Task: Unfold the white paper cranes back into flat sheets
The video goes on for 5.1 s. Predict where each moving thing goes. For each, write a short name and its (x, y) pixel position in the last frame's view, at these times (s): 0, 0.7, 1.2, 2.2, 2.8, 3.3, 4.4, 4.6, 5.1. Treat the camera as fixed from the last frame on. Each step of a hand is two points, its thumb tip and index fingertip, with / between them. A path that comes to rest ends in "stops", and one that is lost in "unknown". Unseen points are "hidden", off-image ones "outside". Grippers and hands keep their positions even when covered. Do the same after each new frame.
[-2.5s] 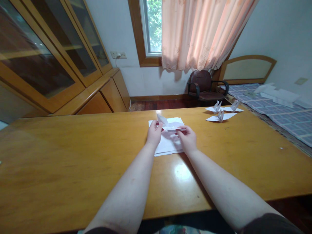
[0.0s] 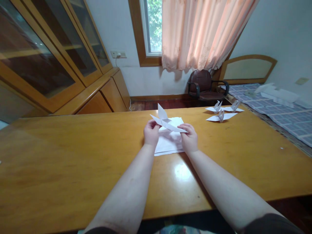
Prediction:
white origami crane paper: (166, 123) (167, 125) (173, 135) (176, 132) (176, 129) (174, 129) (172, 129) stops
left hand: (159, 123)/(159, 122) (166, 124)/(165, 123) (173, 131)/(171, 127) (175, 131)/(174, 130) (174, 132)/(170, 128) (170, 129)/(169, 127) (172, 131)/(172, 127) stops
right hand: (181, 131)/(178, 128) (172, 135)/(172, 130) (175, 130)/(174, 128) (179, 127)/(179, 128) (177, 128)/(176, 129) (176, 129)/(178, 129) (171, 133)/(176, 129) (172, 133)/(175, 129) (173, 132)/(174, 127)

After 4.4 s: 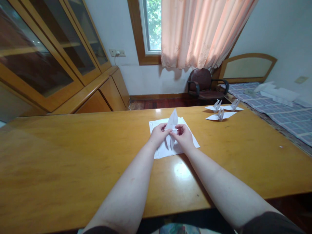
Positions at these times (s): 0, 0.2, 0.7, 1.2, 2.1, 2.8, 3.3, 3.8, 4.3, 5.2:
right hand: (171, 132)/(176, 128) (171, 132)/(174, 128) (173, 132)/(173, 126) (174, 132)/(173, 126) (177, 129)/(176, 125) (175, 129)/(173, 130) (173, 131)/(172, 128) (177, 127)/(174, 131) (174, 128)/(173, 134) (173, 130)/(176, 127)

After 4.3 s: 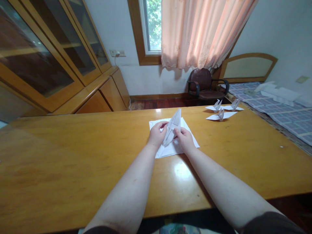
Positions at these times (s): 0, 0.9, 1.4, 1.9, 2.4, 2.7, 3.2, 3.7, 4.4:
left hand: (168, 126)/(169, 123) (172, 129)/(172, 131) (170, 128)/(171, 129) (171, 127)/(170, 128) (170, 128)/(168, 127) (173, 132)/(170, 127) (167, 127)/(167, 128) (165, 127)/(166, 124) (162, 126)/(163, 124)
right hand: (175, 128)/(174, 134) (173, 130)/(176, 127) (174, 130)/(174, 128) (173, 130)/(174, 131) (176, 127)/(174, 131) (176, 128)/(174, 133) (175, 128)/(175, 132) (175, 128)/(175, 132) (176, 128)/(175, 128)

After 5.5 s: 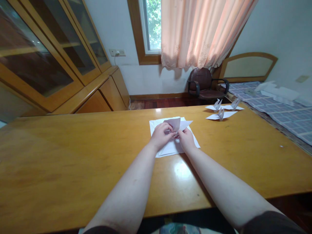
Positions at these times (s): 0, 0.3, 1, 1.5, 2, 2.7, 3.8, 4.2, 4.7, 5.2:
white origami crane paper: (176, 128) (174, 127) (171, 124) (168, 123) (167, 124) (169, 125) (170, 130) (170, 128) (172, 135) (170, 134)
left hand: (176, 133)/(172, 133) (170, 128)/(167, 130) (159, 120)/(156, 117) (155, 118)/(152, 114) (155, 118)/(152, 115) (153, 121)/(150, 117) (161, 122)/(159, 121) (160, 123)/(158, 124) (163, 133)/(156, 125) (160, 131)/(151, 122)
right hand: (176, 128)/(174, 129) (182, 125)/(181, 129) (190, 122)/(187, 126) (199, 121)/(178, 120) (175, 131)/(175, 126) (194, 121)/(185, 122) (179, 126)/(178, 123) (182, 127)/(185, 126) (182, 130)/(190, 124) (173, 132)/(177, 123)

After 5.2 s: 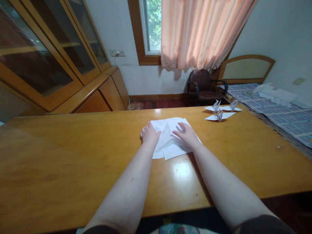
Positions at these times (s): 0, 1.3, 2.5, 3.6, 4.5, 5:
stack of creased white sheets: (172, 151) (172, 151) (166, 148) (171, 140) (175, 143) (168, 148)
left hand: (159, 131)/(151, 122) (155, 127)/(149, 122) (164, 134)/(154, 118) (163, 125)/(159, 121) (173, 140)/(173, 130) (169, 136)/(168, 127)
right hand: (172, 133)/(176, 124) (181, 128)/(185, 121) (177, 134)/(185, 126) (180, 127)/(189, 121) (183, 128)/(192, 119) (216, 116)/(229, 115)

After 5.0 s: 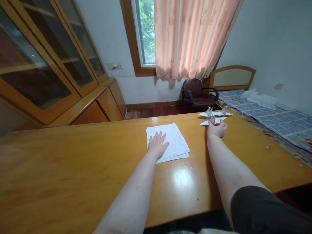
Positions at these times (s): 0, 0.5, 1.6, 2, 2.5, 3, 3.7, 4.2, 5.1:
white paper crane: (213, 120) (199, 122) (167, 139) (167, 139) (168, 139) (172, 134) (171, 131) (170, 132) (170, 134)
left hand: (168, 142)/(166, 134) (163, 135)/(164, 129) (164, 132)/(162, 133) (164, 132)/(162, 132) (164, 131)/(162, 126) (169, 139)/(165, 127) (168, 134)/(170, 131) (168, 134)/(164, 129) (172, 137)/(167, 133)
right hand: (210, 121)/(221, 120) (201, 125)/(200, 123) (171, 136)/(170, 136) (170, 137)/(169, 137) (171, 136)/(170, 136) (175, 132)/(174, 131) (173, 133)/(172, 133) (170, 134)/(170, 134) (171, 136)/(174, 133)

